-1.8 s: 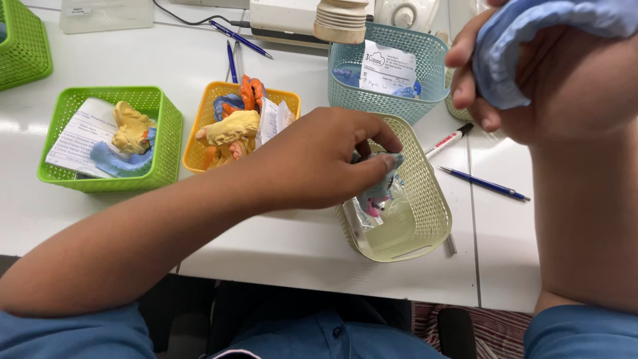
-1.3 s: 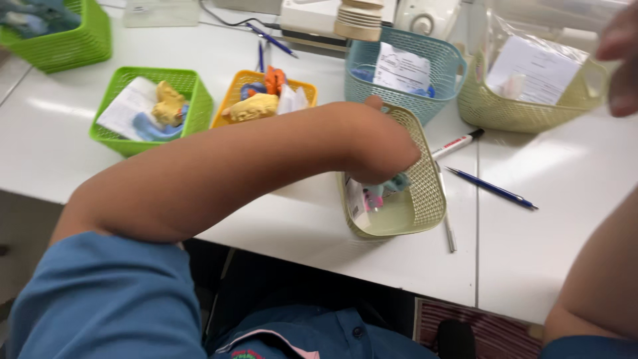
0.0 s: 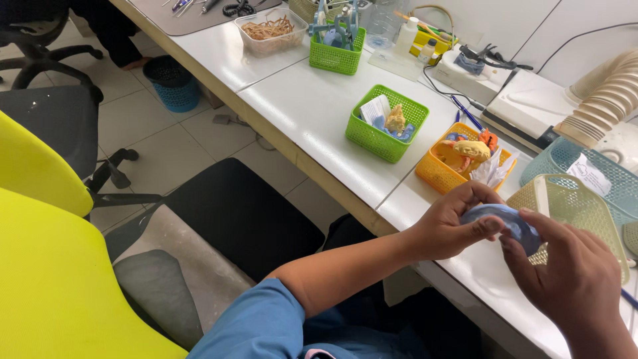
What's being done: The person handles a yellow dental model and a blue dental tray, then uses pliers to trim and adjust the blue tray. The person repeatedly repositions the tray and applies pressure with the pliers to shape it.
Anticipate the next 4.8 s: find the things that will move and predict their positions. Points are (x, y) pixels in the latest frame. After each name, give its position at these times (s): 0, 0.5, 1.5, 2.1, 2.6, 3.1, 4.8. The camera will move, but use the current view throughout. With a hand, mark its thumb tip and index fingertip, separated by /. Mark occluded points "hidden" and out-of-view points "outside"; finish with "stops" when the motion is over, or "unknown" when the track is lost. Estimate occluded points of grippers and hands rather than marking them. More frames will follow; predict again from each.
blue dental arch model: (503, 223) (499, 220) (499, 221) (495, 242) (477, 212) (504, 107) hidden
left hand: (499, 223)/(498, 210) (534, 221)/(535, 190) (542, 209)/(525, 192) (512, 247)/(491, 227) (490, 197)/(477, 204) (515, 99)/(501, 108) outside
right hand: (504, 238)/(531, 215) (483, 222)/(512, 209) (475, 266)/(487, 277) (457, 263)/(459, 252) (465, 265)/(466, 254) (518, 112)/(500, 113) unknown

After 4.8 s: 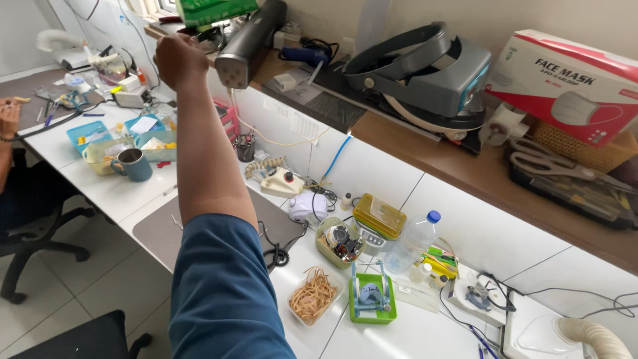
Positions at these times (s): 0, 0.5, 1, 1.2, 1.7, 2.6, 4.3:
metal pliers: (157, 33) (168, 27) (196, 54) (161, 96) (316, 306) outside hidden
left hand: (193, 2)/(186, 3) (230, 26)/(180, 18) (144, 2)/(154, 7) (57, 30)/(79, 34) (287, 280)/(291, 276) outside outside

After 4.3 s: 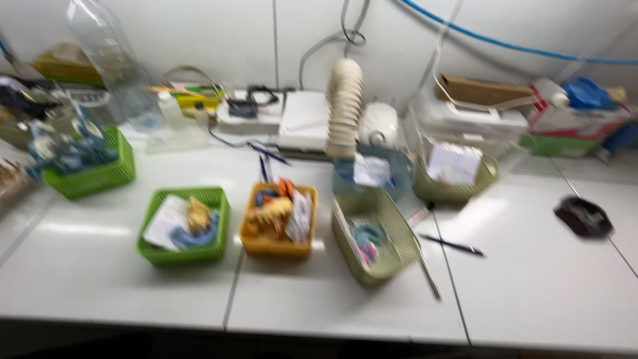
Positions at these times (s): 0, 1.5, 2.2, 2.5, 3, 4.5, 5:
blue dental arch model: hidden (316, 353) outside outside outside stops
left hand: (258, 348)/(256, 351) outside/(310, 341) outside outside outside outside outside
right hand: (426, 358)/outside outside outside outside outside outside outside

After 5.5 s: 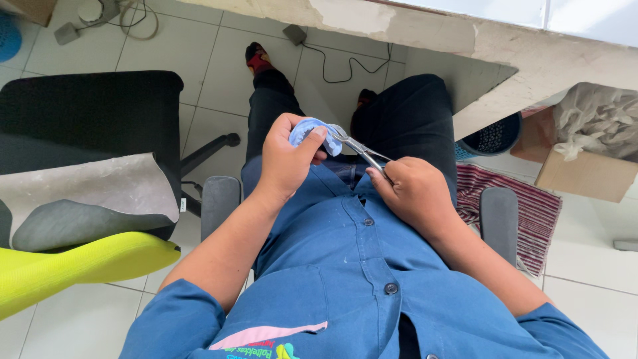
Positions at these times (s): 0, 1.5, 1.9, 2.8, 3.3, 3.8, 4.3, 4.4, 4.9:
blue dental arch model: (316, 130) (316, 123) (317, 127) (318, 126) (316, 127) (316, 126) (311, 117) (312, 116) (315, 120)
metal pliers: (363, 152) (363, 145) (365, 147) (362, 142) (360, 142) (363, 140) (369, 135) (377, 127) (380, 123)
left hand: (321, 127)/(315, 128) (315, 120)/(310, 112) (315, 124)/(308, 119) (318, 121)/(310, 114) (316, 121)/(309, 116) (316, 120)/(309, 117) (312, 112)/(300, 106) (312, 111)/(299, 106) (304, 110)/(314, 105)
right hand: (370, 172)/(393, 185) (374, 165)/(389, 166) (369, 165)/(389, 165) (366, 156)/(381, 151) (370, 158)/(379, 144) (372, 155)/(385, 154) (373, 152)/(380, 146) (378, 145)/(378, 142) (375, 130)/(379, 142)

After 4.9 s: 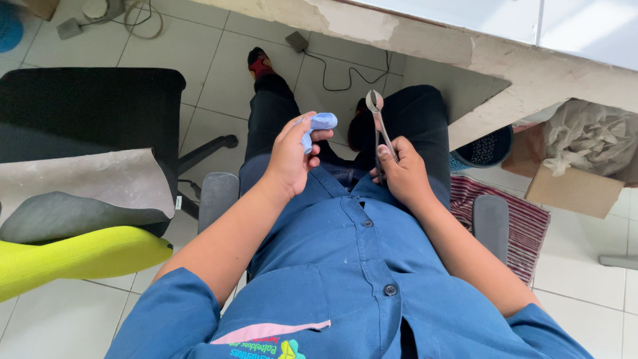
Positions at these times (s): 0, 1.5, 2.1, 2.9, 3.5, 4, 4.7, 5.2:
blue dental arch model: (318, 126) (307, 114) (317, 118) (309, 120) (328, 127) stops
metal pliers: (381, 132) (363, 143) (365, 145) (363, 143) (366, 140) (364, 142) (362, 138) (364, 134)
left hand: (308, 115)/(317, 111) (321, 123)/(303, 97) (330, 134)/(310, 105) (330, 131)/(302, 108) (335, 133)/(325, 122) stops
right hand: (376, 139)/(379, 150) (370, 163)/(376, 159) (366, 159)/(373, 161) (368, 162)/(369, 155) (369, 160)/(370, 152) (368, 161)/(369, 151) (369, 160)/(370, 151) (368, 155)/(371, 146)

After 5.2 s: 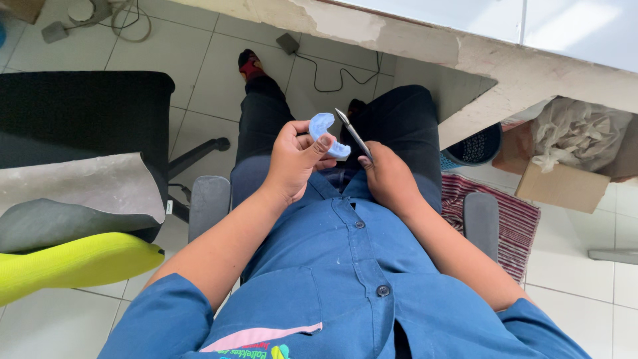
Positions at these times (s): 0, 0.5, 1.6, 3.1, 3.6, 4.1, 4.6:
blue dental arch model: (322, 131) (317, 130) (321, 129) (306, 134) (309, 137) (309, 136) (317, 139)
metal pliers: (355, 135) (350, 141) (360, 130) (339, 146) (341, 148) (344, 149) (347, 149)
left hand: (328, 135)/(319, 126) (320, 130)/(314, 124) (324, 129)/(319, 122) (301, 110)/(308, 122) (308, 116)/(311, 127) (307, 113)/(311, 126) (312, 121)/(316, 131)
right hand: (360, 156)/(362, 146) (357, 162)/(355, 144) (365, 156)/(365, 143) (358, 169)/(350, 143) (357, 170)/(352, 152) (352, 169)/(366, 161) (354, 164)/(366, 167)

